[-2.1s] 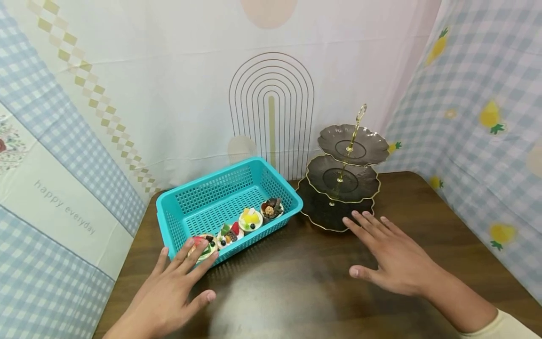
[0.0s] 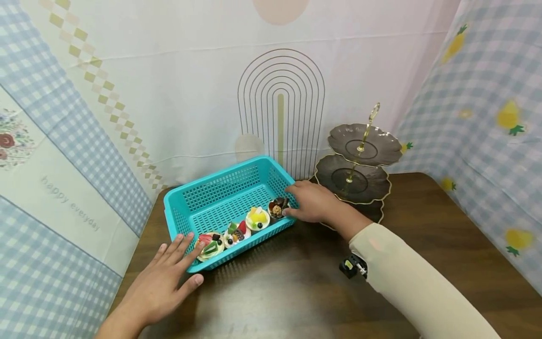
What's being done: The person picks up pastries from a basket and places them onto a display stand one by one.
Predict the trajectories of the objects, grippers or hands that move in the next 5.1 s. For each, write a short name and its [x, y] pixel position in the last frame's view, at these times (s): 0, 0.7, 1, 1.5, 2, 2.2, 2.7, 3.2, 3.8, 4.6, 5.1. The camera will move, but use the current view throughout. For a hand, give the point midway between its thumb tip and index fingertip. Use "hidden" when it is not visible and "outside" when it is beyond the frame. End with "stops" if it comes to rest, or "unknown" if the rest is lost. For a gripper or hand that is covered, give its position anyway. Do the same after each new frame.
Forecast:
chocolate-topped pink cake: [279, 208] [279, 208] [273, 209] [272, 211] [269, 205] [269, 202] [273, 193] [283, 185] [295, 173] [340, 148] [362, 138]
right hand: [286, 202] [278, 210] [281, 213] [279, 212] [277, 208] [275, 205] [276, 195] [285, 184] [302, 171] [348, 143] [368, 134]

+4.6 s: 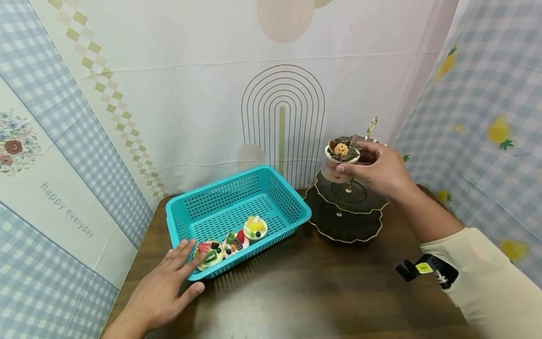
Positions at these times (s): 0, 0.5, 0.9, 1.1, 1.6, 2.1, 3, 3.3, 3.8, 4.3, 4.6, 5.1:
chocolate-topped pink cake: [340, 158] [362, 149] [365, 152] [364, 153] stops
right hand: [348, 153] [367, 145] [372, 148] [372, 148] [373, 149] [382, 140] [294, 195] [282, 201] [270, 212] [265, 222] [262, 224] [259, 226]

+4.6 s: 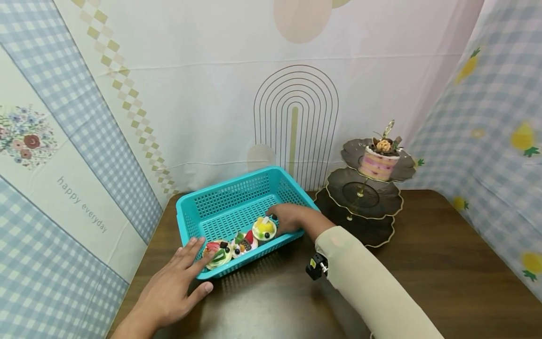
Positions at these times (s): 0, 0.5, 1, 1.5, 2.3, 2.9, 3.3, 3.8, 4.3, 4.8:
yellow fruit-topped cake: [264, 229] [264, 228] [262, 222] [271, 202] [330, 199] [360, 199] [372, 198] stops
right hand: [271, 225] [268, 227] [267, 221] [276, 202] [334, 197] [367, 198] [376, 196] stops

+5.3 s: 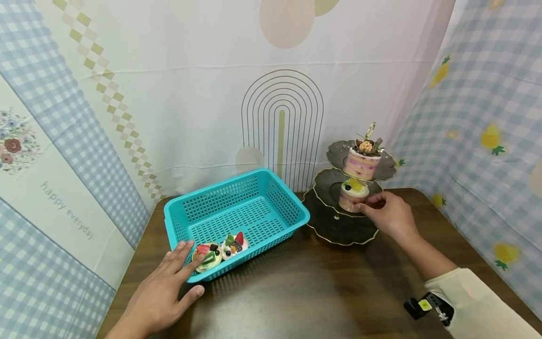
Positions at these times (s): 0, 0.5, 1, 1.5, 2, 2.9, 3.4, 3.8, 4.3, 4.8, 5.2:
pink cupcake with mixed berries: [234, 245] [234, 245] [234, 245] [234, 245] [234, 245] [234, 245] [233, 241] [234, 239] [235, 236] [250, 216] [264, 209]
right hand: [364, 204] [337, 210] [294, 210] [266, 216] [255, 228] [245, 236] [244, 237] [236, 238] [239, 240] [251, 219] [266, 211]

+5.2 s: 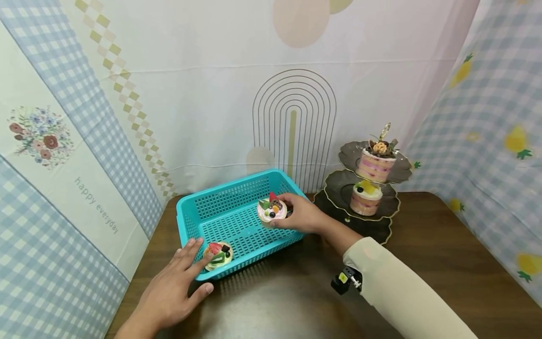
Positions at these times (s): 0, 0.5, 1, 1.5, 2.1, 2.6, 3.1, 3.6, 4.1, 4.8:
pink cupcake with mixed berries: [272, 210] [302, 213] [331, 220] [345, 233] [363, 233] [369, 232] [367, 232] [363, 231] stops
right hand: [275, 211] [304, 213] [334, 222] [347, 234] [362, 236] [369, 234] [367, 234] [365, 233] [363, 233] [371, 233]

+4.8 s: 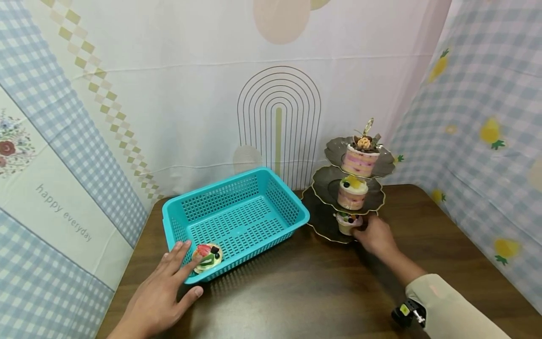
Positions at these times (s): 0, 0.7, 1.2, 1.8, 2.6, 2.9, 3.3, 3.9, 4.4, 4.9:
right hand: [359, 227] [346, 229] [309, 231] [267, 216] [233, 232] [226, 239] [221, 247] [212, 254] [211, 255] [216, 250]

